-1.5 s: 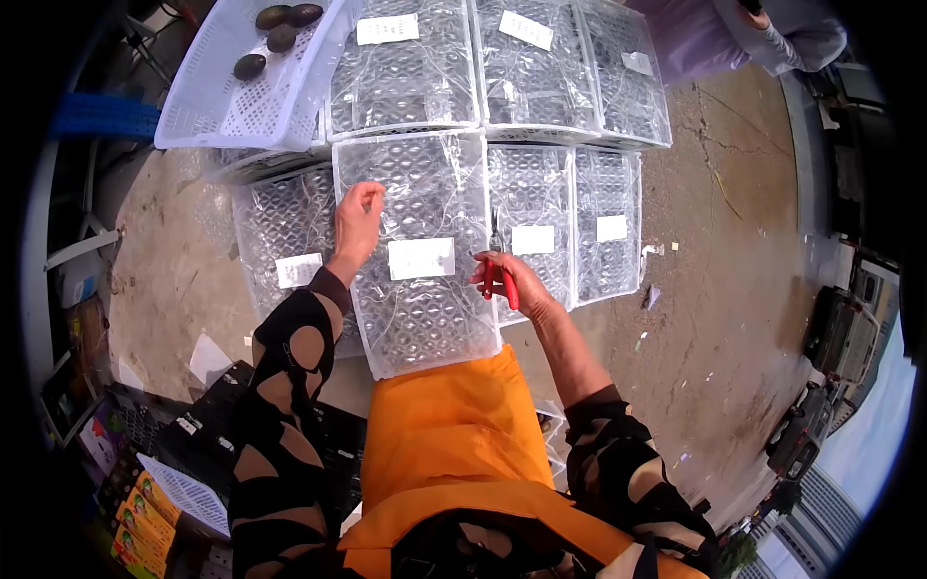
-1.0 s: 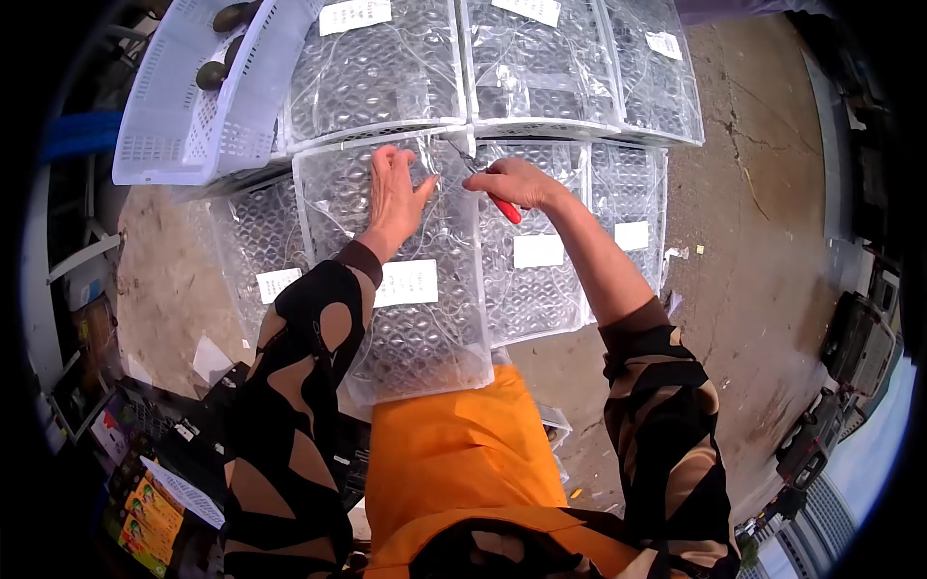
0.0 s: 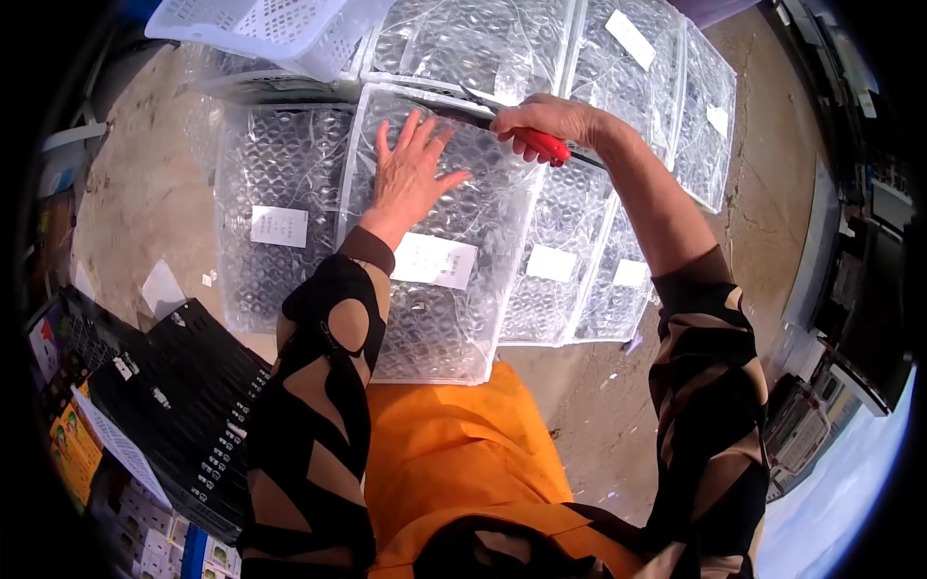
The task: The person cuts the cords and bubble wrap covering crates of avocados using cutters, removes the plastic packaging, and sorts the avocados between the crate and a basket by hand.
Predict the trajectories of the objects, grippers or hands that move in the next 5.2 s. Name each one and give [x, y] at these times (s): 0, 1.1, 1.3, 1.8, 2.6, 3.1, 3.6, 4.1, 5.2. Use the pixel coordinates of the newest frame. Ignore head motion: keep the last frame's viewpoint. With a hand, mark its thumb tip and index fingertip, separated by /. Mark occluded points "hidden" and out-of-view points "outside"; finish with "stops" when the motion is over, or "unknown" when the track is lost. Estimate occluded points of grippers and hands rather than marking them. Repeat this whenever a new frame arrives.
red-handled cutters: [519, 127] [553, 236] [549, 234] [533, 273] [367, 205] [405, 247] [357, 289] [449, 329] [471, 353]
left hand: [463, 172]/[448, 130] [517, 181]/[517, 179] [515, 183]/[515, 179] [404, 218]/[397, 195] [360, 228]/[343, 200] [334, 224]/[327, 201] [321, 246]/[320, 232] [381, 197]/[371, 204] [335, 238]/[343, 228]
right hand: [493, 125]/[510, 146] [553, 221]/[528, 247] [547, 216]/[525, 240] [527, 256]/[511, 267] [346, 175]/[355, 203] [397, 229]/[381, 259] [347, 264]/[351, 284] [441, 309]/[432, 314] [461, 342]/[450, 342]

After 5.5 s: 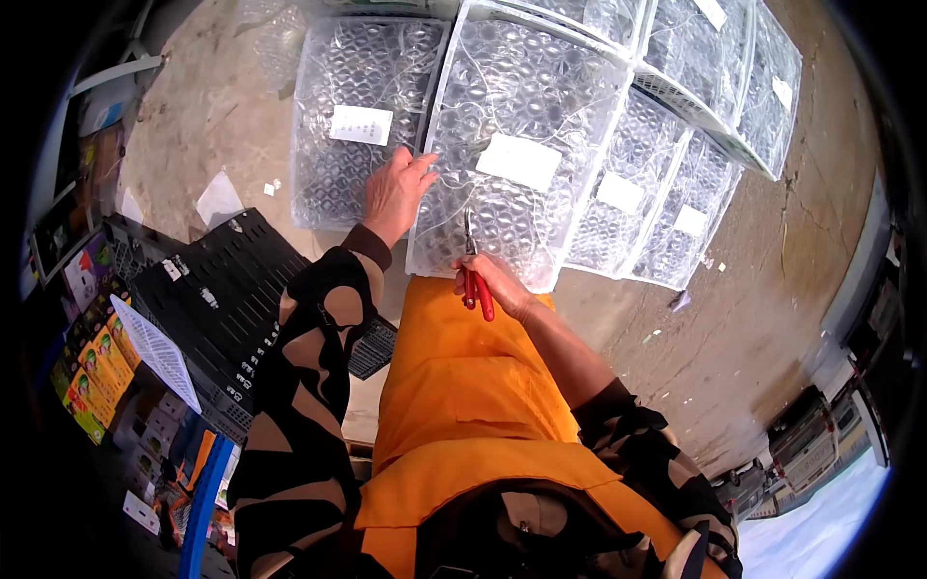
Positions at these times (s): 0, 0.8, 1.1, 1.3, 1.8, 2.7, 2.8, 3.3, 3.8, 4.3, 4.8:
red-handled cutters: [472, 269] [514, 192] [480, 147] [474, 150] [468, 156] [459, 159] [446, 172] [488, 219] [457, 223] [444, 191] [432, 195]
bubble wrap sheet with white label: [517, 151] [517, 151] [515, 157] [514, 158] [504, 160] [493, 164] [490, 166] [480, 163] [484, 168] [482, 171] [469, 174]
left hand: [432, 178]/[430, 162] [451, 177]/[443, 173] [451, 190]/[445, 182] [451, 192]/[445, 185] [450, 194]/[445, 191] [461, 208]/[455, 206] [467, 213]/[460, 212] [458, 278]/[437, 258] [452, 237]/[454, 248] [455, 240]/[455, 250] [458, 248]/[452, 255]
right hand: [468, 256]/[456, 269] [493, 198]/[516, 189] [462, 165]/[495, 150] [454, 174]/[484, 157] [452, 172]/[481, 165] [441, 181]/[470, 168] [433, 192]/[467, 175] [459, 230]/[492, 222] [427, 243]/[458, 216] [438, 217]/[463, 199] [418, 226]/[446, 205]

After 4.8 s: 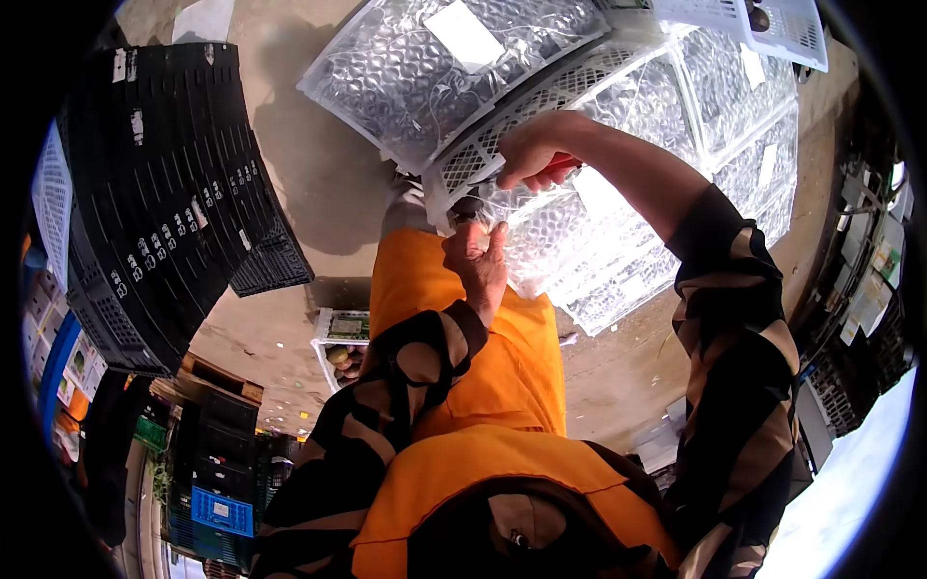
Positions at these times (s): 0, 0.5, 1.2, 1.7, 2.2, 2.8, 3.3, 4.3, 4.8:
red-handled cutters: [536, 168] [613, 252] [513, 331] [490, 297] [516, 329] [569, 294] [572, 293] [541, 330] [536, 320]
bubble wrap sheet with white label: [585, 177] [614, 184] [641, 220] [612, 196] [627, 205] [601, 174] [589, 166] [601, 185] [594, 181]
left hand: [501, 225]/[487, 227] [544, 286]/[536, 285] [547, 283]/[572, 287] [548, 281]/[552, 284] [561, 303]/[568, 300] [592, 249]/[601, 244] [586, 243]/[601, 238] [617, 219]/[630, 219] [527, 279]/[549, 263]
right hand: [501, 186]/[538, 184] [614, 236]/[590, 241] [522, 326]/[496, 324] [504, 292]/[484, 275] [525, 324]/[507, 320] [581, 271]/[564, 279] [584, 271]/[567, 280] [550, 320]/[530, 321] [545, 310]/[524, 314]

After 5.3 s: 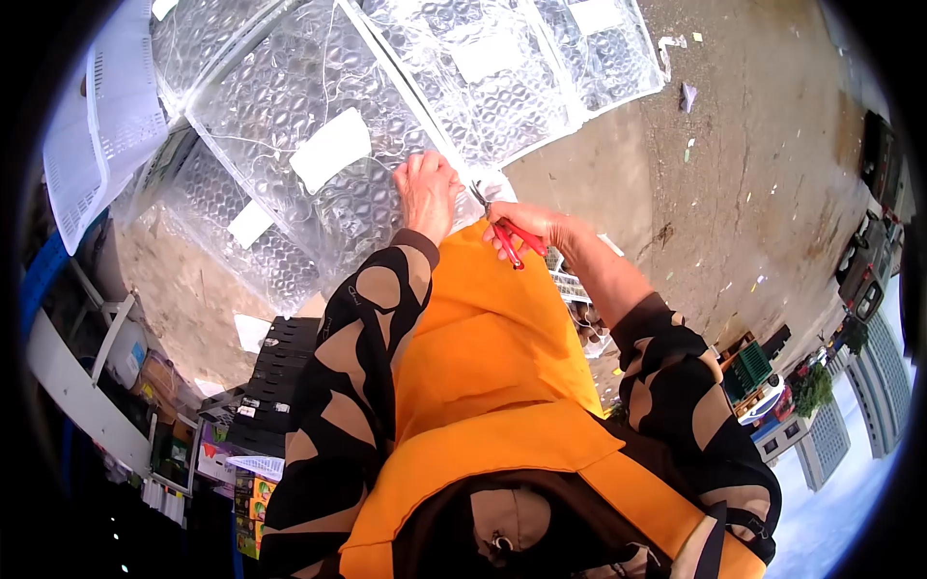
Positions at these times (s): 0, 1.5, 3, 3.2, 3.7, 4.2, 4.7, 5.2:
red-handled cutters: [503, 229] [516, 181] [425, 101] [449, 116] [476, 155] [468, 125] [455, 146] [484, 192]
left hand: [459, 187]/[456, 176] [417, 215]/[416, 210] [368, 82]/[365, 79] [335, 83]/[331, 86] [364, 69]/[357, 63] [358, 81]/[353, 73] [406, 129]/[372, 102] [317, 117]/[311, 138]
right hand: [488, 216]/[487, 242] [496, 165]/[501, 191] [392, 89]/[413, 114] [407, 97]/[445, 122] [441, 126]/[456, 146] [444, 101]/[452, 129] [445, 140]/[433, 148] [474, 186]/[469, 195]

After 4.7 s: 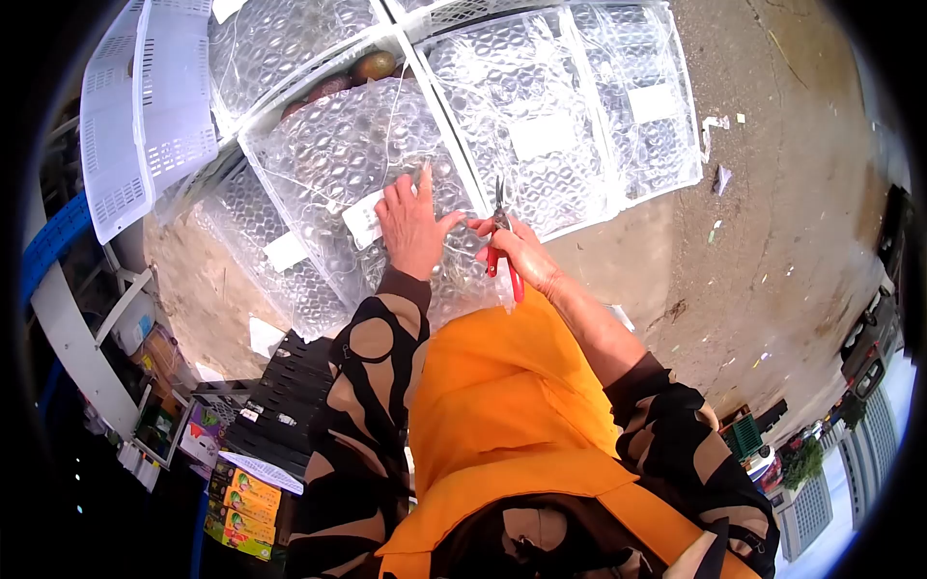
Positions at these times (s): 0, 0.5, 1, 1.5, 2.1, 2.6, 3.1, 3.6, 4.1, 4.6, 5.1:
red-handled cutters: [501, 240] [519, 285] [471, 291] [432, 252] [420, 239] [414, 253] [407, 237] [392, 234] [500, 233] [391, 237] [382, 253]
bubble wrap sheet with white label: [380, 206] [386, 214] [368, 223] [367, 225] [359, 227] [367, 218] [353, 225] [355, 222] [333, 242] [351, 225] [345, 229]
left hand: [457, 212]/[429, 179] [379, 201]/[371, 220] [373, 364]/[361, 348] [409, 278]/[374, 262] [379, 277]/[346, 289] [397, 263]/[382, 271] [405, 273]/[390, 278] [379, 258]/[373, 267] [373, 251]/[370, 259] [402, 291]/[384, 284] [353, 295]/[347, 299]
right hand: [493, 234]/[480, 237] [512, 280]/[505, 284] [456, 284]/[452, 289] [412, 249]/[417, 224] [395, 263]/[426, 252] [392, 277]/[436, 256] [388, 264]/[426, 240] [381, 262]/[413, 238] [469, 228]/[485, 240] [372, 262]/[391, 232] [378, 256]/[365, 246]

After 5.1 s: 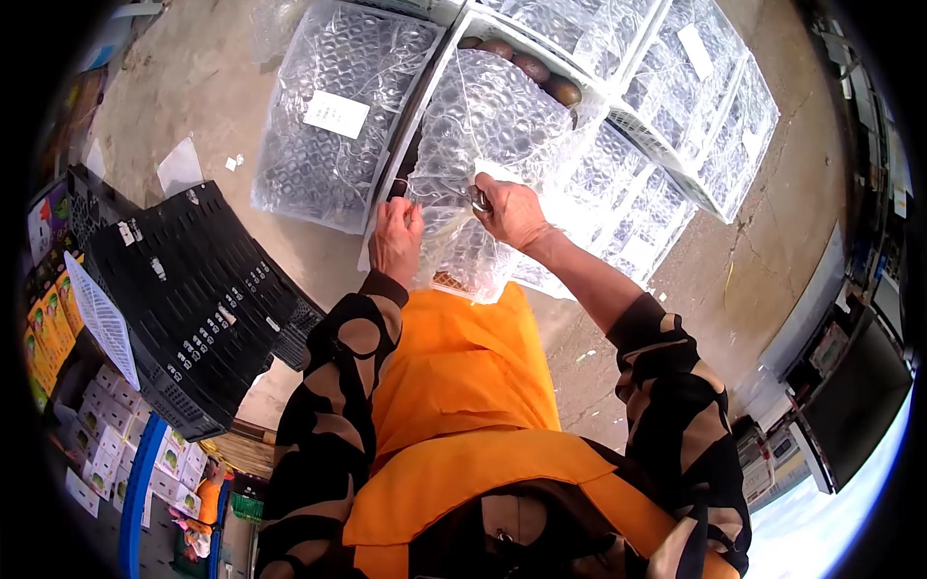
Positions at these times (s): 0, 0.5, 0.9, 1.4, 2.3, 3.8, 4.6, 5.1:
red-handled cutters: [488, 207] [435, 282] [410, 249] [410, 238] [460, 256] [456, 272] [529, 249] [515, 312]
bubble wrap sheet with white label: [490, 168] [486, 175] [476, 175] [483, 176] [491, 180] [503, 188] [497, 183] [498, 207]
left hand: [417, 211]/[408, 209] [405, 306]/[404, 279] [335, 325]/[333, 297] [419, 262]/[424, 231] [463, 186]/[481, 177] [463, 226]/[430, 228] [518, 190]/[518, 175] [327, 284]/[311, 296]
right hand: [478, 205]/[482, 191] [443, 255]/[417, 262] [425, 228]/[404, 231] [422, 219]/[405, 221] [446, 229]/[469, 246] [445, 258]/[459, 261] [531, 229]/[520, 230] [505, 317]/[485, 317]

